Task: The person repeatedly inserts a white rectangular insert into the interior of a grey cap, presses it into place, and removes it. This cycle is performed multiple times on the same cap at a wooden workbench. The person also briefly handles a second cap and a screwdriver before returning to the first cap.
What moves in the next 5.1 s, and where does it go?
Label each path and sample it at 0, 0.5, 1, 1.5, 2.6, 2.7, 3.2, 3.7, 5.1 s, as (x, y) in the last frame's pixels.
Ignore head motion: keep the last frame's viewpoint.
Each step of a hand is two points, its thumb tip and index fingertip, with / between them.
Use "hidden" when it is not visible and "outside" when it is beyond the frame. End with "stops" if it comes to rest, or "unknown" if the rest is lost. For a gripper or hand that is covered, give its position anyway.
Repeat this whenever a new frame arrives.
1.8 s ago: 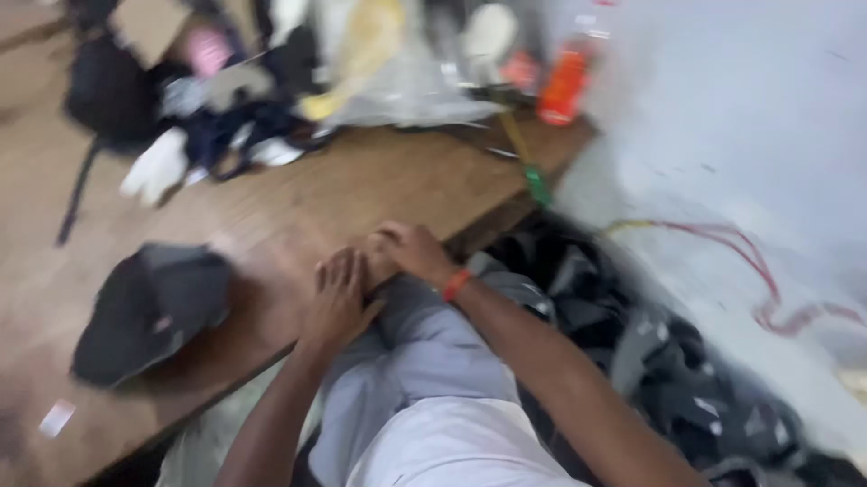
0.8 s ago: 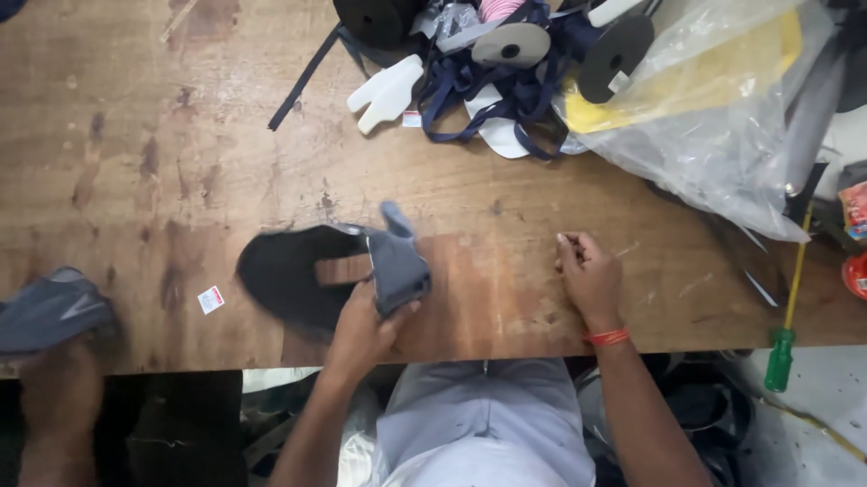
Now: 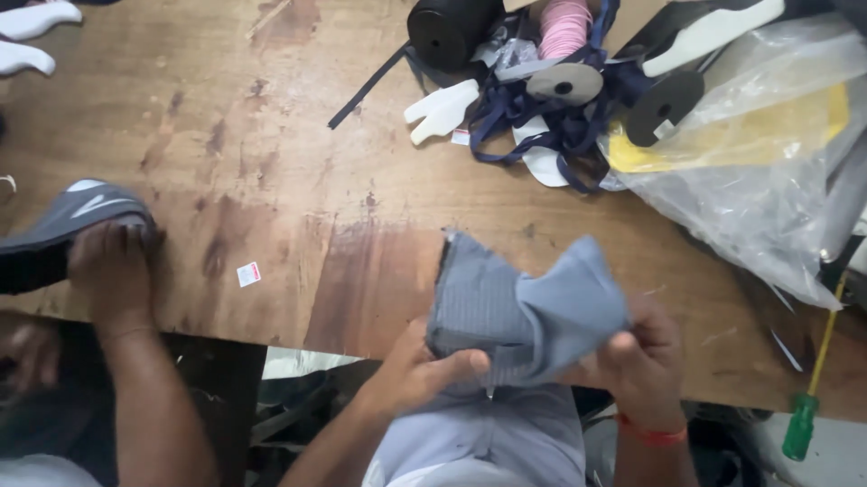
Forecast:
grey fabric shoe upper: (522, 314) (494, 296) (509, 308) (486, 200) (536, 251) (533, 246) (527, 250) (537, 220) (556, 250)
left hand: (481, 360)/(488, 337) (449, 309)/(475, 289) (476, 360)/(488, 338) (507, 258)/(530, 221) (503, 291)/(510, 270) (501, 295)/(510, 271) (522, 313)/(519, 293) (524, 296)/(519, 262) (534, 285)/(537, 268)
right hand: (624, 340)/(614, 334) (546, 389)/(554, 328) (581, 341)/(562, 292) (509, 332)/(506, 317) (536, 282)/(545, 279) (536, 277)/(545, 277) (533, 279)/(534, 278) (528, 249)/(539, 252) (580, 311)/(574, 302)

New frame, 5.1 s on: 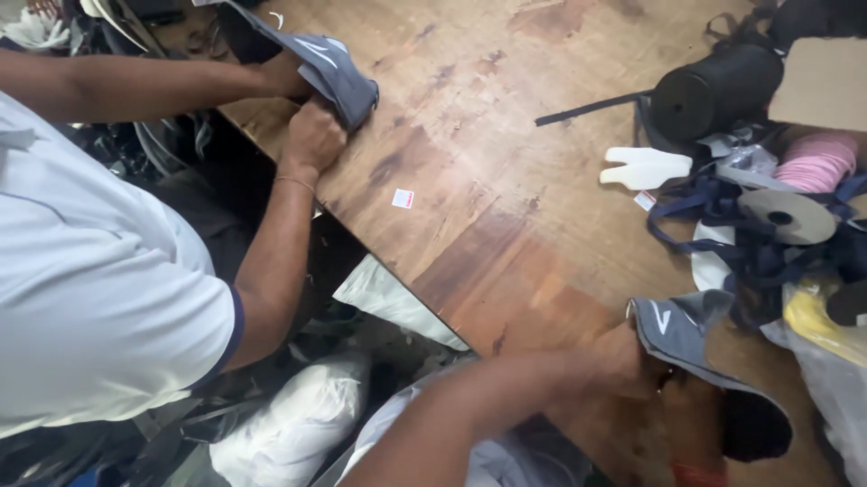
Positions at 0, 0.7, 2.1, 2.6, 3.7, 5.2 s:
grey fabric shoe upper: (704, 363) (688, 378) (698, 372) (688, 390) (694, 370) (685, 388)
left hand: (666, 380)/(679, 367) (693, 459)/(719, 443) (689, 366)/(731, 320) (687, 388)/(716, 385) (679, 371)/(687, 365) (611, 396)/(633, 390)
right hand: (685, 434)/(685, 421) (655, 383)/(668, 367) (687, 405)/(694, 394) (679, 400)/(693, 380) (679, 399)/(694, 376) (701, 403)/(712, 387)

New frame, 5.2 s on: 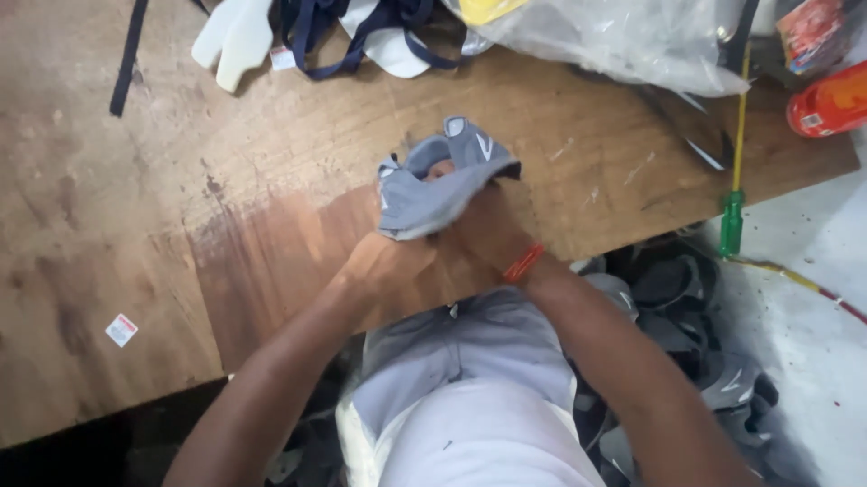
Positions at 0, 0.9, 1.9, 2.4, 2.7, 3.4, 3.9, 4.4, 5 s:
grey fabric shoe upper: (440, 183) (473, 162) (386, 170) (389, 156) (396, 157) (380, 173) (385, 172) (389, 185) (391, 187)
left hand: (421, 242)/(429, 216) (452, 191)/(461, 160) (412, 163)/(409, 149) (418, 160)/(418, 151) (422, 167)/(421, 166) (414, 193)/(418, 179) (417, 202)/(425, 180) (400, 215)/(404, 191) (401, 201)/(409, 172)
right hand: (449, 193)/(444, 170) (425, 211)/(417, 147) (423, 175)/(425, 158) (433, 182)/(441, 149) (445, 178)/(440, 164) (440, 208)/(433, 174) (426, 195)/(426, 174) (435, 183)/(429, 166) (424, 199)/(423, 185)

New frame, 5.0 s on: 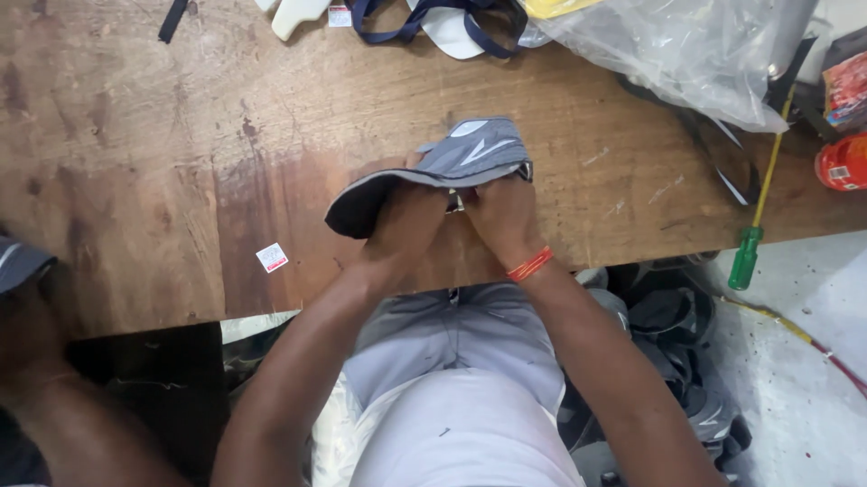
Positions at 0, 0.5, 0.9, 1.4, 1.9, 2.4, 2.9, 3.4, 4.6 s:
grey fabric shoe upper: (431, 170) (451, 181) (436, 156) (421, 164) (430, 182) (443, 158) (448, 151) (449, 150) (427, 162)
small white foam scrap: hidden (445, 292) (467, 223) (460, 222) (483, 277) stops
left hand: (439, 186)/(451, 159) (483, 268)/(464, 244) (462, 218)/(478, 178) (433, 181)/(453, 138) (456, 196)/(461, 149) (486, 155)/(489, 126) (485, 150)/(489, 124) (473, 164)/(486, 131) (428, 193)/(437, 153)
right hand: (461, 188)/(463, 174) (468, 190)/(466, 173) (467, 192)/(466, 188) (477, 194)/(474, 173) (473, 201)/(474, 186) (491, 177)/(497, 171) (501, 175)/(501, 167) (502, 191)/(495, 178) (446, 246)/(455, 187)

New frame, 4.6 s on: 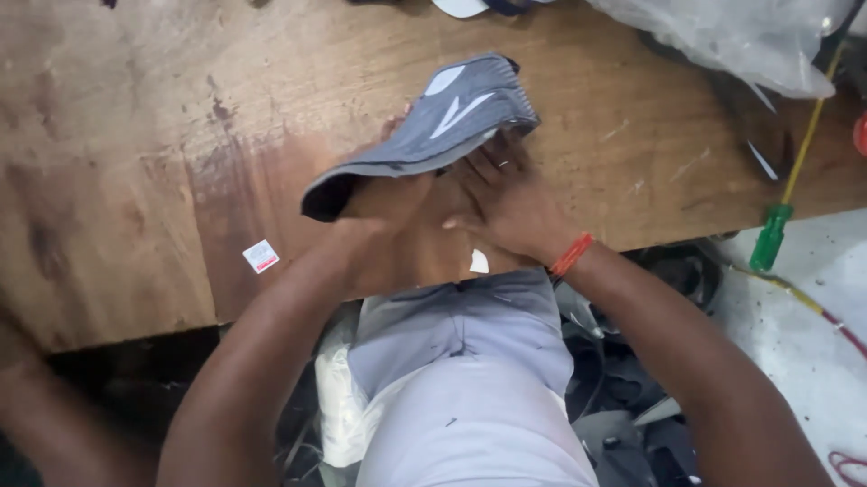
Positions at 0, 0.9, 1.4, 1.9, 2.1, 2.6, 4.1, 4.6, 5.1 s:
grey fabric shoe upper: (427, 133) (448, 137) (465, 129) (448, 129) (427, 100) (509, 125) (512, 117) (514, 120) (521, 127)
left hand: (427, 166)/(437, 122) (455, 208)/(452, 194) (486, 205)/(484, 185) (492, 205)/(505, 152) (475, 162)/(465, 113) (470, 178)/(467, 155) (453, 145)/(465, 119) (434, 177)/(447, 151) (443, 186)/(460, 150)
right hand: (448, 224)/(457, 159) (455, 155)/(446, 132) (465, 139)/(458, 115) (522, 118)/(517, 63) (515, 102)/(506, 74) (496, 139)/(485, 112) (479, 115)/(470, 95) (482, 138)/(476, 97) (502, 147)/(481, 117)

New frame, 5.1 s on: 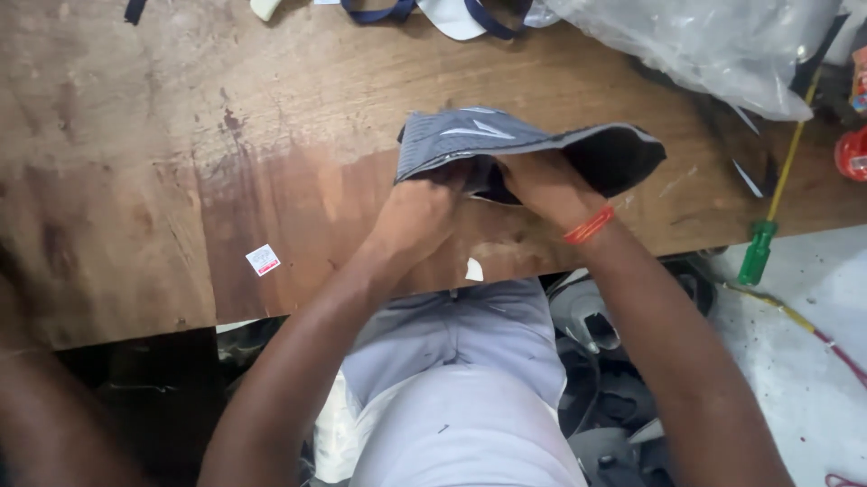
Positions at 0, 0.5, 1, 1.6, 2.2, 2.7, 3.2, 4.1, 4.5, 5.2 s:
grey fabric shoe upper: (522, 149) (519, 159) (525, 154) (509, 175) (513, 202) (516, 183) (554, 136) (525, 208) (520, 206) hidden
left hand: (446, 205)/(462, 171) (466, 217)/(462, 182) (470, 236)/(488, 159) (499, 243)/(488, 191) (478, 280)/(471, 261) (501, 247)/(492, 206) (523, 310)/(530, 293) (517, 251)/(538, 233) (507, 227)/(519, 214) (764, 440)/(859, 428)
right hand: (504, 168)/(483, 139) (497, 171)/(493, 148) (508, 191)/(487, 168) (502, 222)/(484, 192) (476, 219)/(469, 201) (408, 244)/(430, 184) (524, 203)/(511, 176) (549, 265)/(542, 227) (547, 268)/(529, 233) (538, 201)/(524, 192)

